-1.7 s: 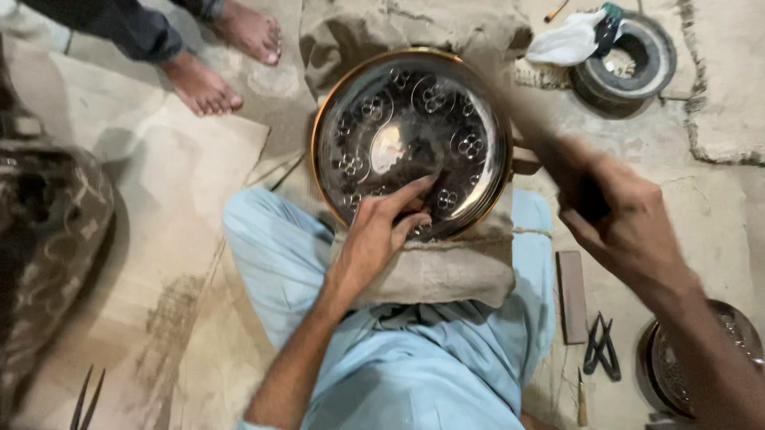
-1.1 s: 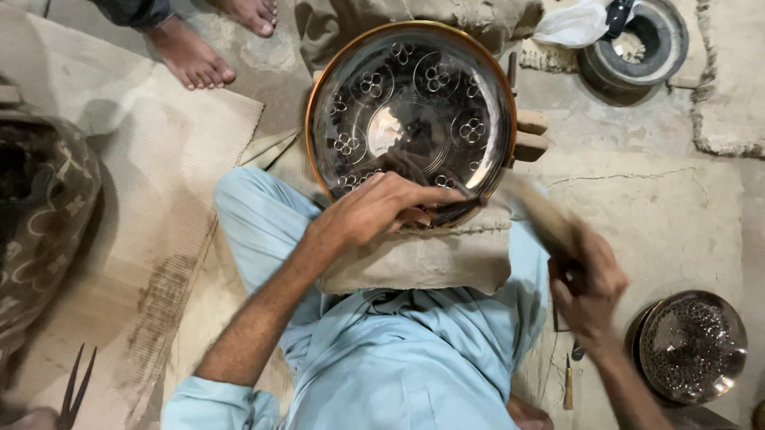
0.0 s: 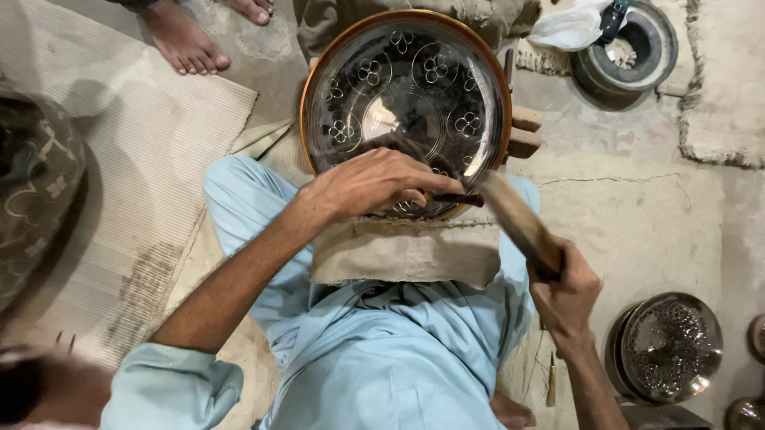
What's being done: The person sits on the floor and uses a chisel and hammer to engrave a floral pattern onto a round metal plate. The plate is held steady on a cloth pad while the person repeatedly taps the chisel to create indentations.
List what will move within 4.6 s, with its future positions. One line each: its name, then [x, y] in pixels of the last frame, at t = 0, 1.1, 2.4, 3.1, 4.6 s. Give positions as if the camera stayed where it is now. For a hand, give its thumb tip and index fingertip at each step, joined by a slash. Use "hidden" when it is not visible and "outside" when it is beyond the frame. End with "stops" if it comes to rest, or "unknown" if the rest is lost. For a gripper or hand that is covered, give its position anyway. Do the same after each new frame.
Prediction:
wooden mallet stick: [524, 229] [595, 128] [458, 84] [522, 84] [518, 216]
small metal chisel: [454, 198] [426, 161] [381, 155] [406, 165] [438, 188]
left hand: [424, 200]/[466, 185] [415, 186]/[427, 144] [402, 175]/[378, 139] [411, 189]/[412, 145] [404, 203]/[444, 182]
right hand: [534, 257]/[547, 241] [554, 207]/[587, 176] [536, 122]/[506, 62] [562, 164]/[574, 88] [543, 245]/[551, 218]

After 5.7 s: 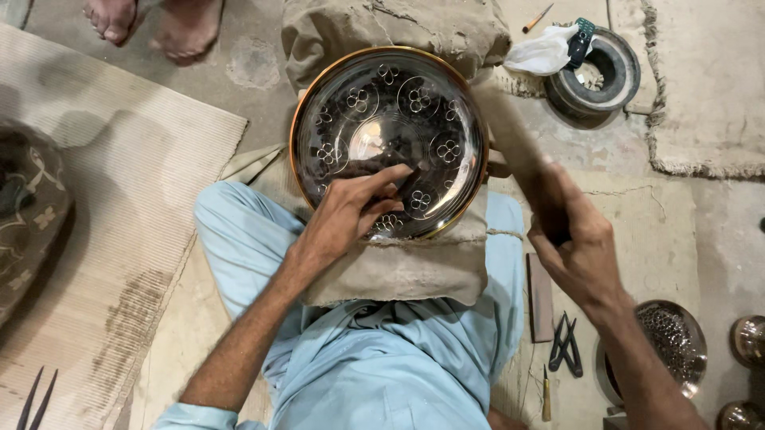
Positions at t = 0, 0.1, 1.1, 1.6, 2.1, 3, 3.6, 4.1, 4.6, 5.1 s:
wooden mallet stick: [526, 165] [508, 197] [507, 232] [521, 239] [501, 215] [515, 159] [482, 118] [484, 131] [490, 129] [509, 148]
small metal chisel: [404, 186] [403, 185] [425, 195] [425, 204] [424, 194] [372, 171] [378, 171] [372, 167] [379, 164] [403, 165]
left hand: [399, 206]/[409, 166] [399, 208]/[410, 166] [402, 207]/[436, 186] [402, 210]/[439, 196] [383, 206]/[422, 181] [385, 194]/[367, 156] [387, 194]/[375, 159] [386, 189]/[366, 155] [391, 186]/[380, 155] [396, 194]/[404, 150]
right hand: [539, 223]/[545, 167] [541, 232]/[527, 184] [522, 270]/[534, 230] [523, 259]/[526, 241] [532, 239]/[535, 213] [544, 175]/[532, 137] [531, 143]/[517, 92] [527, 147]/[502, 102] [524, 132]/[490, 100] [549, 184]/[543, 138]

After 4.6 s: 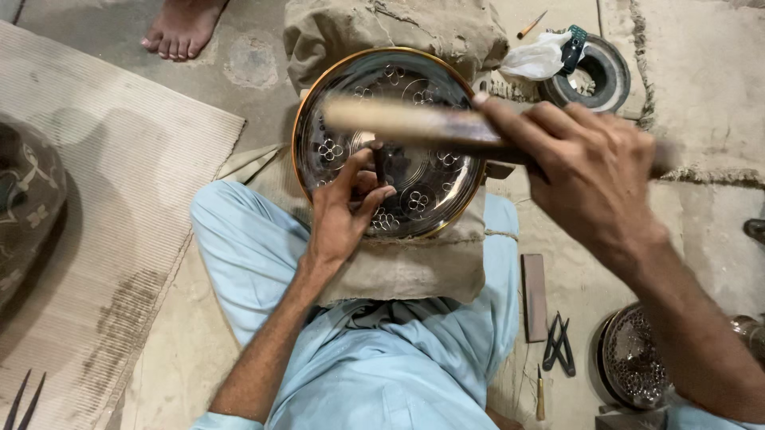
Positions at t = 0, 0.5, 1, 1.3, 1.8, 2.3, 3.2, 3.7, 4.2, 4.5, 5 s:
wooden mallet stick: [490, 134] [507, 153] [545, 226] [518, 213] [515, 237] [545, 228] [510, 185] [503, 162] [502, 143] [478, 120] [545, 138]
small metal chisel: [379, 166] [403, 168] [422, 187] [428, 187] [429, 205] [431, 195] [397, 171] [378, 161] [375, 165] [386, 160] [408, 165]
left hand: [391, 188]/[380, 158] [395, 196]/[404, 153] [397, 206]/[431, 174] [403, 203]/[437, 175] [404, 207]/[441, 194] [398, 200]/[435, 181] [389, 195]/[398, 157] [387, 184]/[372, 146] [388, 181]/[371, 149] [392, 186]/[382, 142] [396, 190]/[409, 149]
right hand: [522, 138]/[491, 106] [544, 189]/[540, 144] [534, 226]/[550, 204] [524, 250]/[541, 212] [517, 261]/[534, 236] [518, 243]/[535, 227] [540, 212]/[527, 175] [531, 208]/[531, 153] [528, 149]/[493, 110] [529, 155]/[514, 96] [539, 192]/[560, 139]

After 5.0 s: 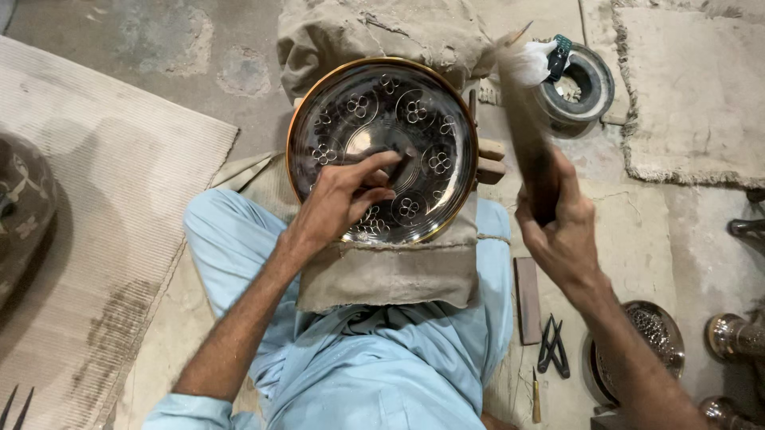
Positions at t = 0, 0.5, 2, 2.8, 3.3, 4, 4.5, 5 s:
wooden mallet stick: [531, 141] [562, 217] [550, 190] [507, 174] [509, 171] [496, 157] [508, 167] [510, 181]
small metal chisel: [399, 168] [412, 184] [412, 185] [401, 171] [392, 168] [375, 164] [379, 172] [396, 164]
left hand: [388, 193]/[400, 153] [391, 203]/[424, 168] [387, 204]/[413, 172] [389, 195]/[395, 159] [383, 194]/[384, 155] [381, 186]/[375, 147] [384, 188]/[378, 147] [386, 190]/[396, 152]
right hand: [527, 193]/[545, 142] [523, 233]/[531, 218] [517, 224]/[540, 197] [536, 193]/[521, 160] [529, 189]/[514, 149] [526, 200]/[524, 140] [528, 178]/[501, 149] [545, 211]/[518, 159]

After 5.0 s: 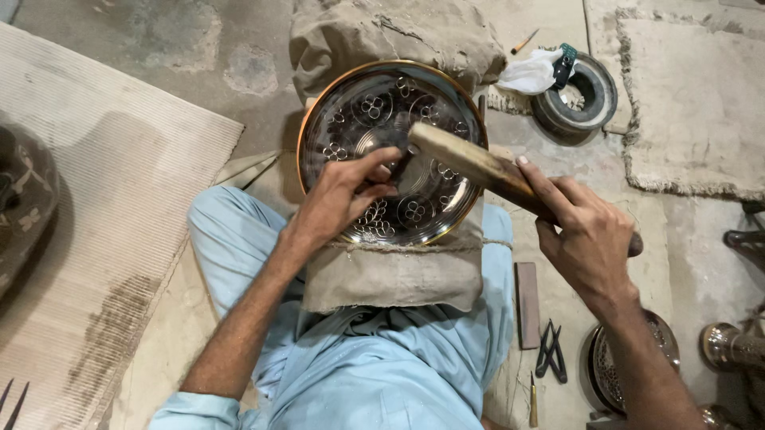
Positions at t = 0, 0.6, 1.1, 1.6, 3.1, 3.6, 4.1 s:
wooden mallet stick: [514, 185] [521, 163] [519, 167] [513, 172] [480, 137] [444, 130] [479, 153]
small metal chisel: [402, 165] [404, 172] [388, 163] [388, 168] [373, 179] [360, 187] [355, 193]
left hand: [391, 190]/[403, 153] [393, 195]/[406, 158] [386, 190]/[385, 147] [386, 190]/[387, 149] [382, 204]/[366, 164] [375, 201]/[353, 165] [375, 199]/[352, 186]
right hand: [546, 216]/[523, 164] [549, 202]/[556, 150] [545, 184]/[524, 138] [533, 192]/[510, 153] [514, 194]/[520, 130] [490, 162]/[470, 110] [500, 154]/[455, 125]

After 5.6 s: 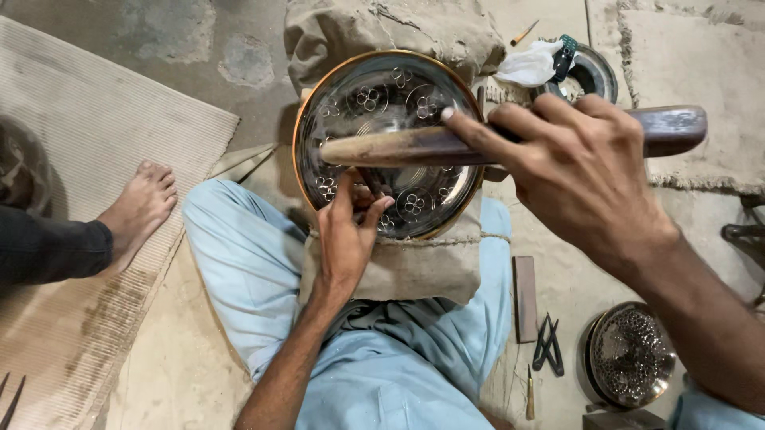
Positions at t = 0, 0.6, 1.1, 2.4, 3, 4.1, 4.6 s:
wooden mallet stick: [514, 141] [486, 142] [483, 141] [639, 256] [544, 192] [549, 133] [486, 96]
small metal chisel: [372, 183] [377, 183] [395, 179] [398, 147] [439, 180] [424, 175] [395, 162]
left hand: [388, 201]/[365, 175] [390, 204]/[370, 168] [393, 199]/[393, 161] [398, 182]/[394, 131] [417, 201]/[446, 168] [411, 192]/[427, 150] [396, 190]/[388, 151]
right hand: [514, 144]/[458, 116] [529, 171]/[499, 123] [529, 187]/[514, 135] [532, 261]/[558, 249] [502, 253]/[521, 239] [524, 211]/[546, 189] [520, 177]/[535, 138]

